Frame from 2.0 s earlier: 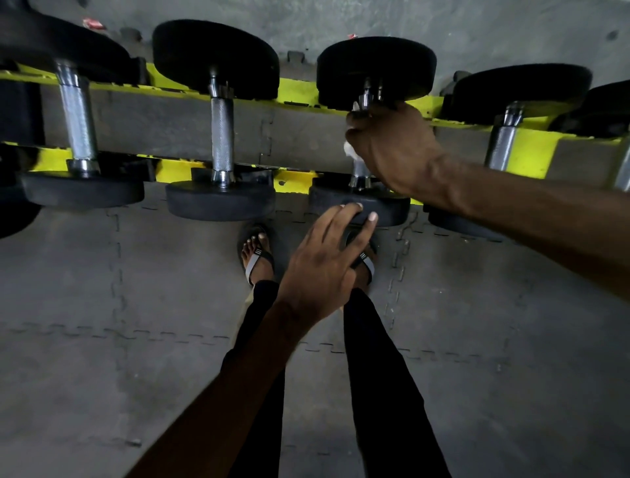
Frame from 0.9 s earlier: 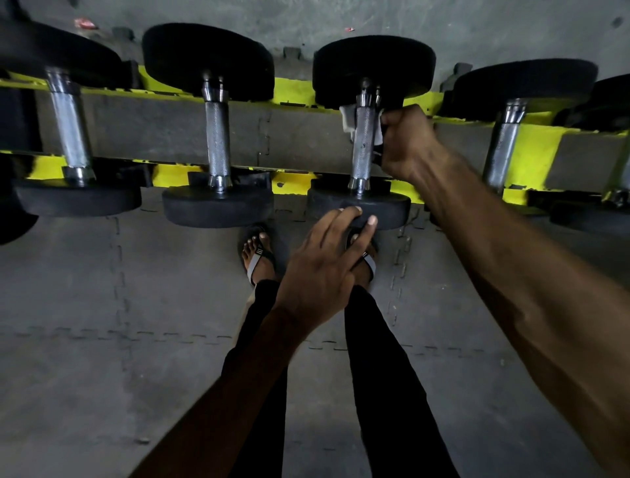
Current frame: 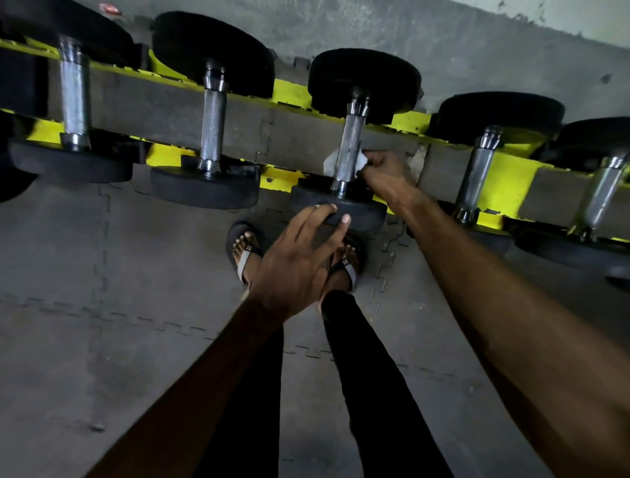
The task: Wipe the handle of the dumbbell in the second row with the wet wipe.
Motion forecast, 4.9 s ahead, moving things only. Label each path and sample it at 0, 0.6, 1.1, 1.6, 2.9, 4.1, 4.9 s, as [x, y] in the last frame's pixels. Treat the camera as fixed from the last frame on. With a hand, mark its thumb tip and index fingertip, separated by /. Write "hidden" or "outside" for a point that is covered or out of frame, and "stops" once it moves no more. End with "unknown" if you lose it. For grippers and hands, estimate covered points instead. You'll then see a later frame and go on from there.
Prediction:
white wet wipe: [337, 163] [346, 176] [376, 178] [467, 208] [497, 144] [499, 152] [471, 166]
left hand: [321, 258]/[339, 216] [317, 266]/[339, 219] [347, 287]/[372, 233] [457, 298]/[485, 249] [459, 284]/[479, 251] [463, 279]/[484, 245] [463, 284]/[483, 246]
right hand: [350, 153]/[345, 168] [339, 194]/[340, 178] [368, 178]/[380, 178] [464, 212]/[470, 210] [508, 149]/[501, 154] [492, 159]/[483, 156] [501, 161]/[480, 152]

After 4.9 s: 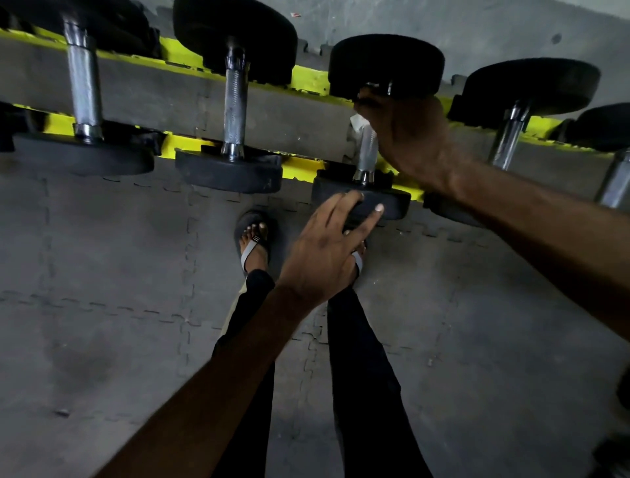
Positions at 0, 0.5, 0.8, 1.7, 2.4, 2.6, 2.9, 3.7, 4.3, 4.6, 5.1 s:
white wet wipe: [358, 122] [359, 177] [368, 176] hidden hidden [361, 125] [362, 121] [384, 167] [493, 188] [497, 186] [523, 118]
left hand: [347, 244]/[370, 205] [344, 246]/[370, 204] [344, 247]/[371, 204] [343, 243]/[370, 206] [346, 240]/[371, 204] [352, 243]/[372, 205] [355, 239]/[372, 207] [383, 268]/[406, 231] [500, 269]/[524, 221] [496, 270]/[522, 219] [492, 265]/[520, 216]
right hand: [383, 114]/[368, 107] [361, 179]/[354, 175] [367, 178]/[373, 169] [380, 170]/[372, 163] [390, 143]/[376, 137] [389, 138]/[373, 128] [393, 150]/[375, 132] [384, 159]/[391, 158] [504, 184]/[500, 190] [492, 193]/[512, 188] [525, 113]/[530, 121]

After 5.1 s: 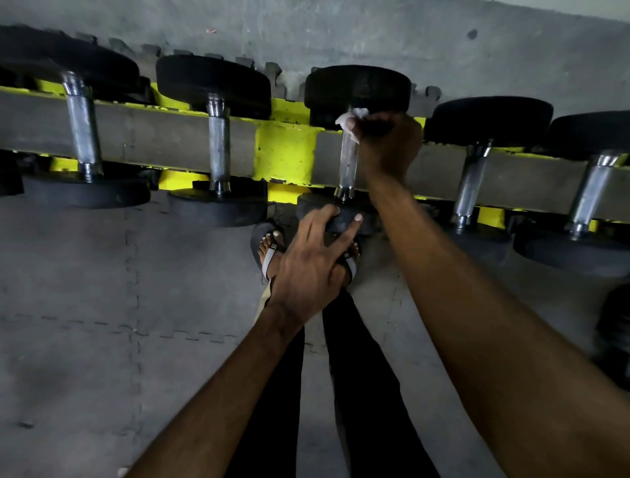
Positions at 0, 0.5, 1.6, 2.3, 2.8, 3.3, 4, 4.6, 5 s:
white wet wipe: [350, 121] [363, 119] [337, 148] [342, 189] [329, 197] [331, 151] [366, 127] [335, 163] [358, 182]
right hand: [347, 117]/[362, 124] [369, 113]/[367, 131] [351, 144]/[345, 160] [347, 193]/[357, 196] [342, 186]/[349, 185] [336, 132]/[347, 137] [369, 129]/[363, 134] [357, 170]/[351, 171] [358, 187]/[365, 188]

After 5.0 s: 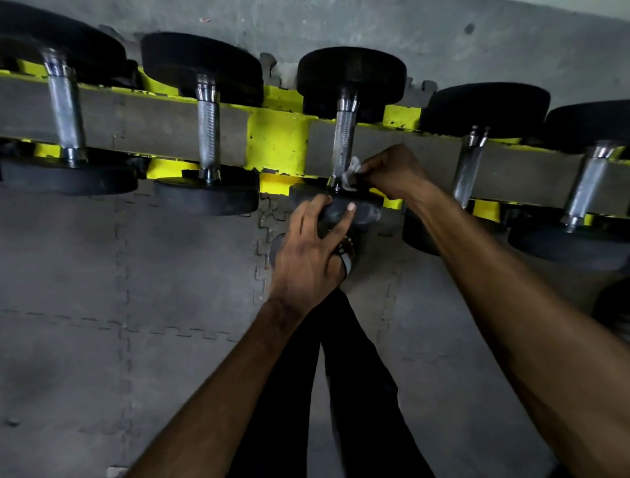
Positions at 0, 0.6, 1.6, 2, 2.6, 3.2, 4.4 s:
white wet wipe: [351, 172] [349, 173] [483, 147] [474, 176] [472, 151] [453, 196] [480, 145]
left hand: [330, 258]/[347, 208] [338, 261]/[346, 205] [460, 298]/[484, 244] [461, 297]/[484, 245] [459, 296]/[483, 244] [459, 295]/[483, 244] [464, 293]/[485, 244]
right hand: [351, 177]/[359, 178] [347, 177]/[358, 178] [480, 149]/[487, 153] [472, 171]/[481, 173] [479, 161]/[468, 137] [459, 191]/[460, 184] [471, 143]/[480, 146]

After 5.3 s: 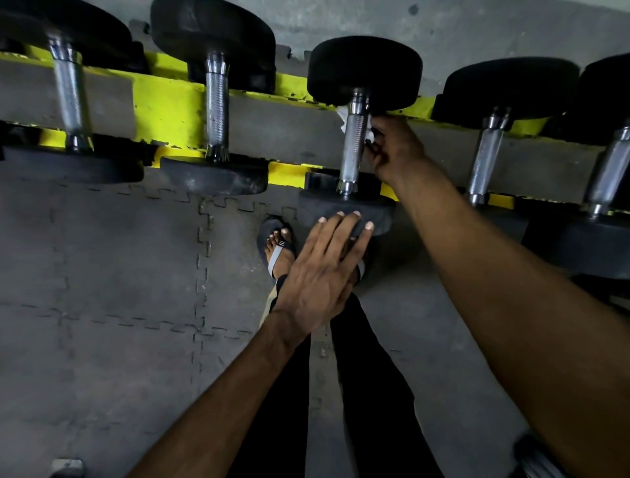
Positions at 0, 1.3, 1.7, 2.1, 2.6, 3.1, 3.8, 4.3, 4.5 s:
white wet wipe: [346, 119] [370, 123] [341, 114] [338, 162] [384, 182] [490, 194] [495, 134] [487, 181] [497, 162]
left hand: [342, 279]/[363, 220] [345, 271]/[364, 218] [347, 267]/[364, 218] [348, 268]/[363, 220] [343, 278]/[366, 221] [485, 287]/[504, 230] [480, 289]/[507, 231] stops
right hand: [364, 118]/[364, 116] [370, 113]/[371, 111] [360, 130]/[344, 120] [347, 149]/[337, 151] [386, 187]/[376, 181] [495, 199]/[490, 201] [502, 139]/[501, 142] [492, 190]/[484, 188] [500, 165]/[488, 159]

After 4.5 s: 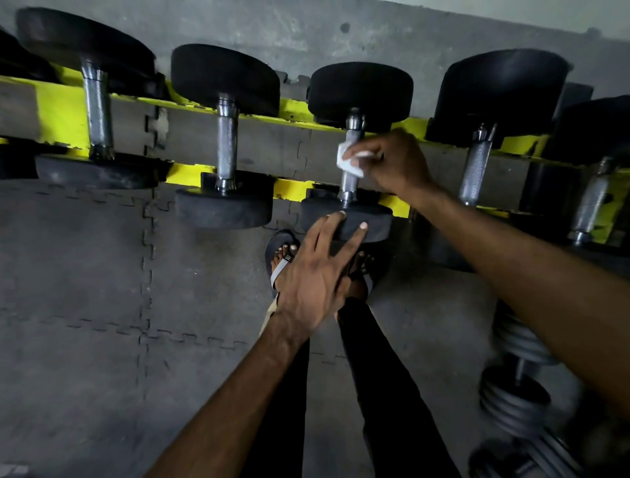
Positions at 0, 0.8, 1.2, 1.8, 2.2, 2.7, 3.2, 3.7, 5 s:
white wet wipe: [350, 159] [362, 133] [339, 146] [360, 178] [362, 135] [338, 140] [334, 165] [351, 183] [480, 183]
left hand: [341, 280]/[357, 223] [337, 279]/[356, 223] [338, 280]/[356, 223] [338, 279]/[357, 222] [337, 279]/[357, 223] [337, 279]/[356, 222] [337, 277]/[356, 224] [336, 277]/[354, 224] [419, 288]/[450, 231]
right hand: [352, 161]/[343, 156] [378, 115]/[388, 125] [364, 139]/[356, 134] [366, 174]/[363, 166] [362, 125]/[365, 131] [340, 144]/[343, 142] [333, 161]/[349, 159] [352, 191]/[359, 182] [496, 178]/[491, 170]

